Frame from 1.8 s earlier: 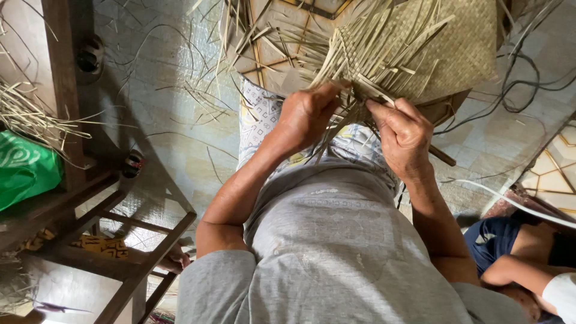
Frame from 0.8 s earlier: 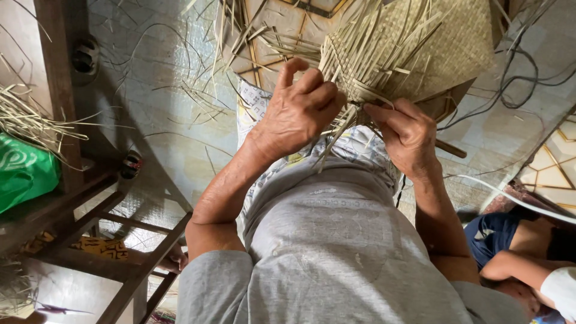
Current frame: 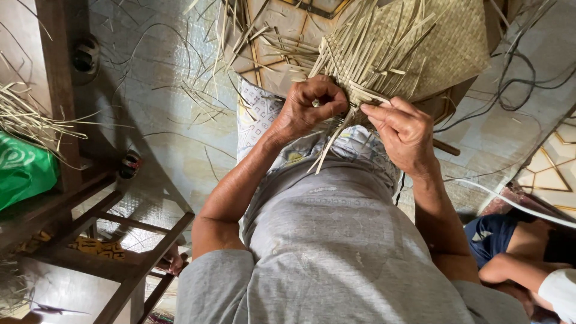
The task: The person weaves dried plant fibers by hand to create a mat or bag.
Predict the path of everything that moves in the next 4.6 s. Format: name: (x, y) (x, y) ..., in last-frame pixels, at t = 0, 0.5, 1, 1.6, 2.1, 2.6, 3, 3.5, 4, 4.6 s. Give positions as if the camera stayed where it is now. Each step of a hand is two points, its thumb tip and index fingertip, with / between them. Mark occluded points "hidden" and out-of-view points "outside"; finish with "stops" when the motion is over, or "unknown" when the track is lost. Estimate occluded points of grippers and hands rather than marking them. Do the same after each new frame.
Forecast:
wooden-handled weaving tool: (442, 146) (444, 146) (437, 151) (444, 162) (450, 179) (438, 156) (441, 153) (437, 155) (441, 156) (453, 124)
left hand: (349, 106)/(345, 103) (355, 104)/(351, 100) (345, 108)/(333, 87) (353, 101)/(344, 104) (354, 94)/(342, 102) (351, 98)/(341, 96) (341, 97)/(339, 96) (342, 96)/(340, 96) (344, 101)/(343, 101) (344, 98)/(343, 105)
right hand: (371, 114)/(363, 111) (373, 113)/(363, 109) (371, 110)/(358, 101) (382, 121)/(358, 104) (394, 134)/(372, 118) (374, 116)/(357, 100) (371, 115)/(351, 100) (368, 113)/(349, 100) (368, 114)/(350, 103) (370, 110)/(356, 107)

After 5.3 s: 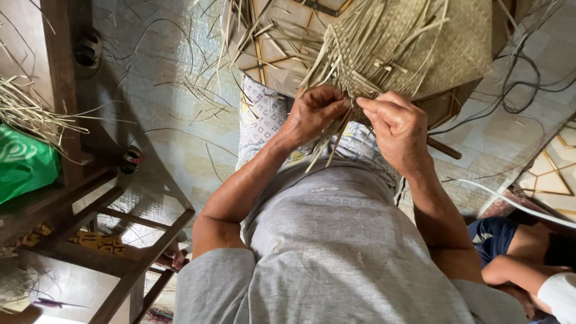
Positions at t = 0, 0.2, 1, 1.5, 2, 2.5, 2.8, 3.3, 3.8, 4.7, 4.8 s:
wooden-handled weaving tool: (440, 147) (445, 145) (445, 141) (445, 142) (446, 141) (445, 141) (446, 139) (445, 143) (439, 146) (439, 160) (438, 161)
left hand: (348, 103)/(344, 105) (342, 95)/(343, 88) (348, 115)/(347, 114) (349, 104)/(346, 102) (352, 103)/(351, 101) (350, 103)/(350, 101) (352, 101)/(352, 99) (347, 109)/(347, 92) (347, 98)/(345, 104) (362, 100)/(351, 96) (358, 96)/(348, 96)
right hand: (365, 107)/(356, 99) (368, 107)/(359, 99) (373, 104)/(360, 100) (371, 106)/(361, 100) (371, 106)/(361, 102) (369, 105)/(359, 101) (369, 105)/(358, 101) (374, 107)/(359, 99) (372, 105)/(358, 95) (377, 117)/(355, 99) (378, 119)/(356, 101)

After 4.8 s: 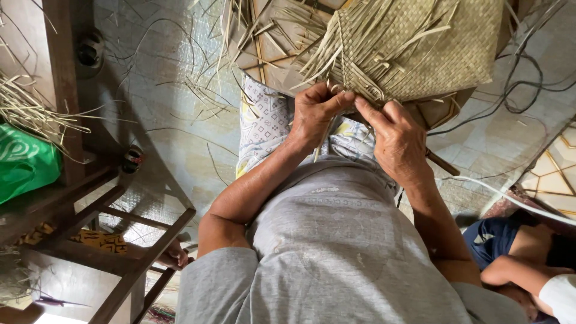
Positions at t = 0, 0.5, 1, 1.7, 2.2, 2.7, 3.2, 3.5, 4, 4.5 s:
wooden-handled weaving tool: (438, 160) (450, 187) (448, 170) (452, 156) (452, 161) (441, 159) (440, 150) (444, 148) stops
left hand: (358, 95)/(347, 95) (352, 89)/(345, 86) (359, 95)/(355, 93) (349, 84)/(345, 92) (349, 87)/(348, 92) (354, 87)/(349, 100) (356, 89)/(357, 96) (352, 102)/(356, 94) (352, 115)/(353, 106) (351, 106)/(346, 100)
right hand: (378, 118)/(356, 100) (394, 143)/(374, 125) (395, 134)/(378, 113) (381, 114)/(362, 99) (379, 116)/(360, 101) (375, 112)/(361, 102) (370, 109)/(362, 102) (373, 106)/(367, 105) (373, 106)/(365, 106) (370, 109)/(362, 104)

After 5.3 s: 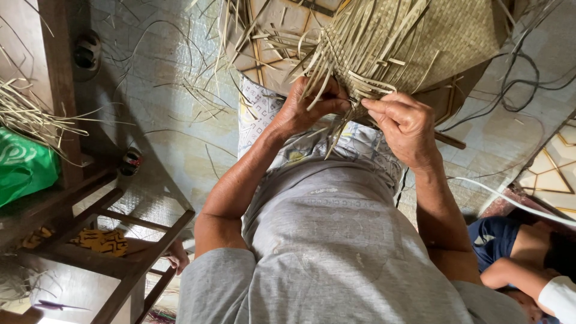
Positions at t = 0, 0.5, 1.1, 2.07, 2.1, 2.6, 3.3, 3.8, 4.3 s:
wooden-handled weaving tool: (445, 140) (447, 140) (440, 144) (441, 145) (441, 145) (441, 145) (443, 150) (453, 122) (432, 139)
left hand: (353, 109)/(348, 102) (353, 106)/(347, 102) (349, 110)/(335, 76) (348, 84)/(339, 85) (348, 83)/(338, 85) (343, 94)/(341, 90) (344, 95)/(343, 89) (336, 94)/(340, 90) (344, 97)/(343, 96)
right hand: (369, 107)/(361, 101) (368, 107)/(360, 104) (372, 105)/(359, 95) (411, 136)/(401, 120) (414, 137)/(408, 121) (370, 110)/(351, 98) (371, 107)/(351, 95) (368, 104)/(354, 106) (358, 100)/(348, 93)

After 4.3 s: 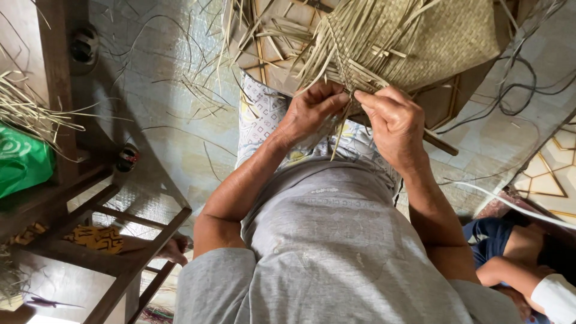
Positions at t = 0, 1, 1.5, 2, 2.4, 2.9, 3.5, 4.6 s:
left hand: (349, 98)/(347, 97) (334, 109)/(332, 108) (347, 96)/(350, 87) (360, 113)/(364, 112) (350, 104)/(350, 94) (339, 112)/(343, 110) (344, 106)/(340, 105) (357, 107)/(353, 99)

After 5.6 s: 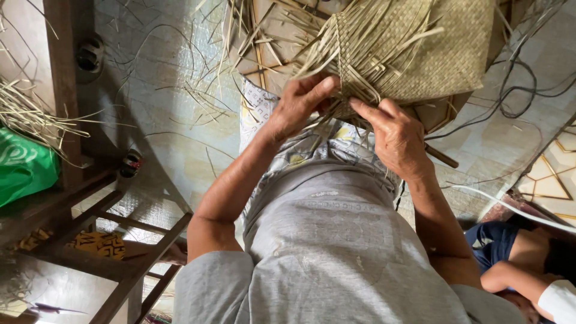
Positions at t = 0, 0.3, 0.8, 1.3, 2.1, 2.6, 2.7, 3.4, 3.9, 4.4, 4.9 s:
wooden-handled weaving tool: (437, 155) (433, 155) (434, 165) (449, 201) (450, 179) (451, 164) (451, 165) (437, 159) (444, 153) (444, 151) (445, 148)
left hand: (332, 81)/(338, 91) (341, 108)/(336, 115) (348, 97)/(347, 97) (343, 87)/(342, 87) (354, 96)/(353, 102) (345, 89)/(346, 98) (346, 89)/(346, 98) (351, 90)/(347, 101) (349, 96)/(349, 86) (354, 117)/(352, 115) (350, 106)/(346, 105)
right hand: (373, 116)/(352, 103) (372, 114)/(350, 99) (373, 126)/(351, 109) (389, 159)/(367, 144) (404, 142)/(397, 118) (378, 119)/(358, 105) (378, 119)/(359, 105) (372, 113)/(359, 103) (375, 110)/(366, 107) stops

